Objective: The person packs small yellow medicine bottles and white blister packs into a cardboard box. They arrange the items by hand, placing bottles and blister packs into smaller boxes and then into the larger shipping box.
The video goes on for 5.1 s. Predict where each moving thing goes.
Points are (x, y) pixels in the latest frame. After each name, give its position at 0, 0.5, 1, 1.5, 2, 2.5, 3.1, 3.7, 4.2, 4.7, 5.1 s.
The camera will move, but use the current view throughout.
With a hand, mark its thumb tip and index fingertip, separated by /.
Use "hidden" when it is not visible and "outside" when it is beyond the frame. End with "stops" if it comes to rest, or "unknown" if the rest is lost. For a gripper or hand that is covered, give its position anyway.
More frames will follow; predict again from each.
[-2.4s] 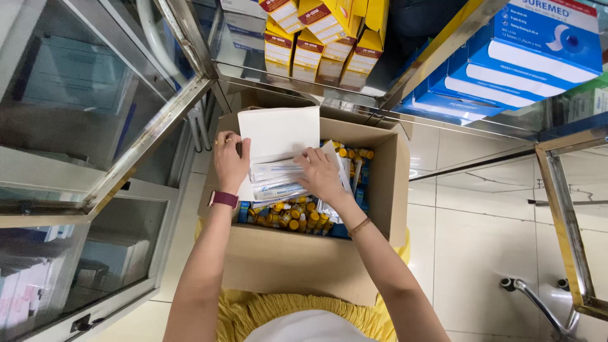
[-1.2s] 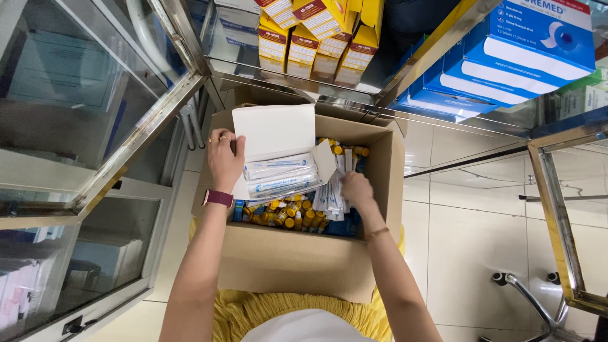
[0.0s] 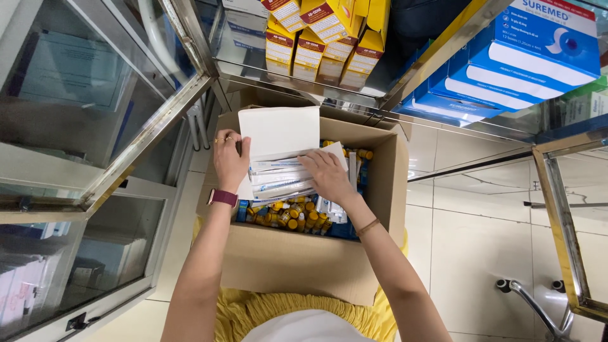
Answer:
white wrapped packets, bunch 3: (352, 171) (353, 173) (353, 175) (284, 174) (284, 175) hidden hidden hidden hidden hidden hidden
white wrapped packets, bunch 4: hidden hidden hidden hidden (339, 183) (349, 136) (285, 169) (283, 170) hidden hidden hidden
white wrapped packets, bunch 5: hidden hidden hidden hidden hidden hidden hidden hidden (339, 185) (349, 181) (316, 158)
right hand: (312, 180)/(300, 158) (337, 166)/(332, 167) (351, 172)/(356, 173) (301, 181)/(294, 168) (331, 183)/(345, 182) (353, 152)/(353, 149) (295, 170)/(286, 156) (327, 169)/(321, 162) (338, 185)/(345, 187) (343, 183)/(346, 180) (333, 164)/(326, 160)

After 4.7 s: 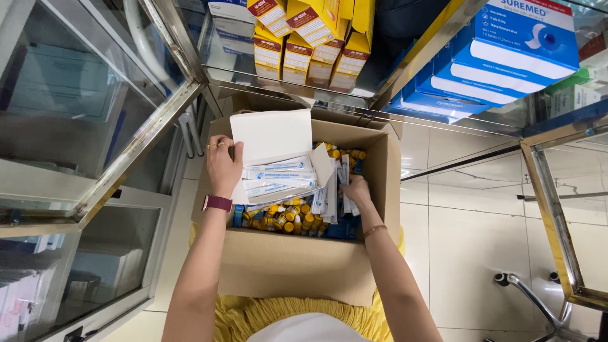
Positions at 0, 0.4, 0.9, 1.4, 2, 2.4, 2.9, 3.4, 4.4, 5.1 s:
white wrapped packets, bunch 5: (346, 182) (311, 161) (274, 179) (279, 180) hidden hidden hidden hidden hidden hidden
white wrapped packets, bunch 6: hidden hidden hidden hidden (330, 188) (329, 177) (351, 171) (299, 177) (284, 160) (284, 160)
right hand: (339, 185)/(342, 181) (328, 167)/(321, 163) (291, 186)/(279, 176) (349, 169)/(352, 167) (332, 181)/(342, 179) (332, 179)/(336, 180) (354, 164)/(356, 156) (285, 184)/(268, 177) (326, 174)/(333, 176) (329, 164)/(338, 162)

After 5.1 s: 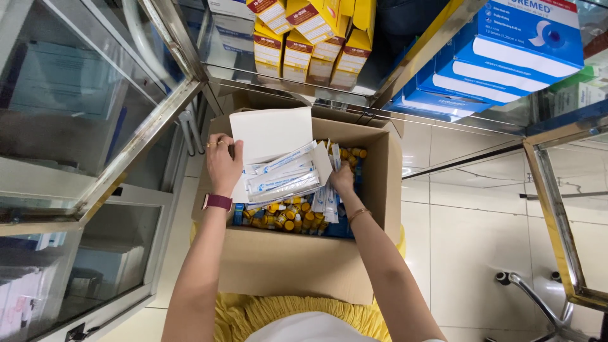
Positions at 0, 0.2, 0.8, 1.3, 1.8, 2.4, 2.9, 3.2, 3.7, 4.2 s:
white wrapped packets, bunch 7: (335, 169) (329, 172) (278, 180) (270, 180) (271, 181) (276, 178) hidden hidden hidden hidden
white wrapped packets, bunch 8: hidden hidden hidden hidden hidden (329, 186) (312, 157) (275, 177) (275, 175) hidden
right hand: (331, 165)/(340, 163) (335, 163)/(336, 167) (292, 188)/(280, 180) (284, 166)/(282, 163) (286, 188)/(275, 169) (322, 182)/(336, 184) (324, 160)/(323, 152) (278, 188)/(276, 185) (355, 148)/(349, 150) (323, 172)/(333, 174)

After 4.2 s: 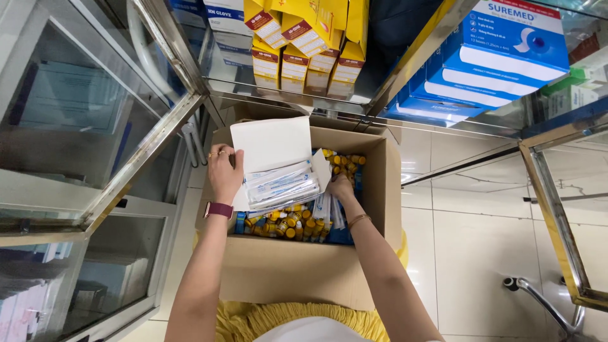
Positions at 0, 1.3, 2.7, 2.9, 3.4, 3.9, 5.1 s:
white wrapped packets, bunch 9: (335, 201) (276, 182) (279, 184) hidden hidden hidden hidden
white wrapped packets, bunch 10: hidden hidden (342, 189) (351, 171) (282, 181) (275, 185) (277, 182)
white wrapped packets, bunch 11: hidden hidden (321, 203) (321, 203) hidden hidden (332, 186)
right hand: (327, 178)/(337, 179) (273, 193)/(264, 186) (343, 182)/(346, 179) (351, 169)/(353, 159) (286, 186)/(281, 180) (270, 187)/(265, 171) (323, 185)/(332, 182)

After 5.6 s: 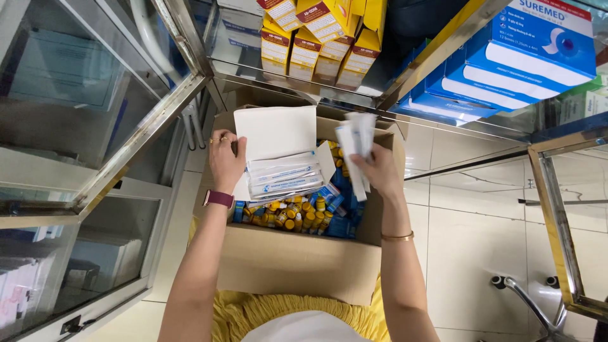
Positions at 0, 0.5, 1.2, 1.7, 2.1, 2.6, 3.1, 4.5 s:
white and blue tongue depressor box: (279, 161) (280, 161) (281, 160) (317, 170) (316, 161) (313, 164) (310, 191) (310, 188)
white wrapped packets, bunch 11: (357, 152) (278, 163) (284, 170) hidden hidden hidden hidden hidden
left hand: (244, 139)/(237, 143) (246, 138)/(238, 144) (245, 138)/(237, 143) (285, 152)/(278, 152) (287, 160)/(275, 141) (290, 165)/(270, 131) (279, 178)/(289, 171) (286, 206)/(292, 183)
right hand: (353, 155)/(353, 149) (280, 170)/(283, 161) (327, 155)/(335, 155) (346, 182)/(348, 170) (343, 168)/(359, 152) (336, 180)/(342, 161) (357, 170)/(343, 170) (329, 213)/(334, 168)

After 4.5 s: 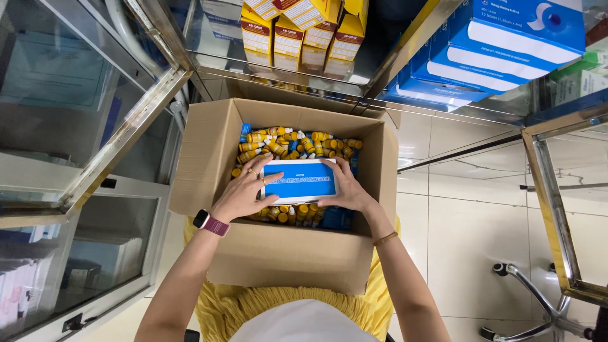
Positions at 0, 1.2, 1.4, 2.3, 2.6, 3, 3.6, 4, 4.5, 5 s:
white and blue tongue depressor box: (299, 181) (313, 129) outside outside outside outside hidden hidden hidden hidden
yellow carton with white interior: outside outside outside outside outside (317, 9) (302, 184) (272, 191) (212, 177) (215, 174)
left hand: (276, 200)/(281, 178) (239, 175)/(196, 123) (229, 176)/(196, 139) (243, 195)/(237, 178) (255, 199)/(253, 183) (245, 202)/(243, 188) (283, 180)/(266, 161) (239, 210)/(241, 190) (194, 206)/(179, 176) (195, 202)/(179, 175)
right hand: (319, 206)/(323, 161) (346, 184)/(383, 107) (354, 80)/outside outside (273, 21)/outside (371, 39)/(363, 17) (344, 168)/(333, 173) (312, 149)/(301, 162) (246, 178)/(259, 151) (293, 152)/(279, 161)

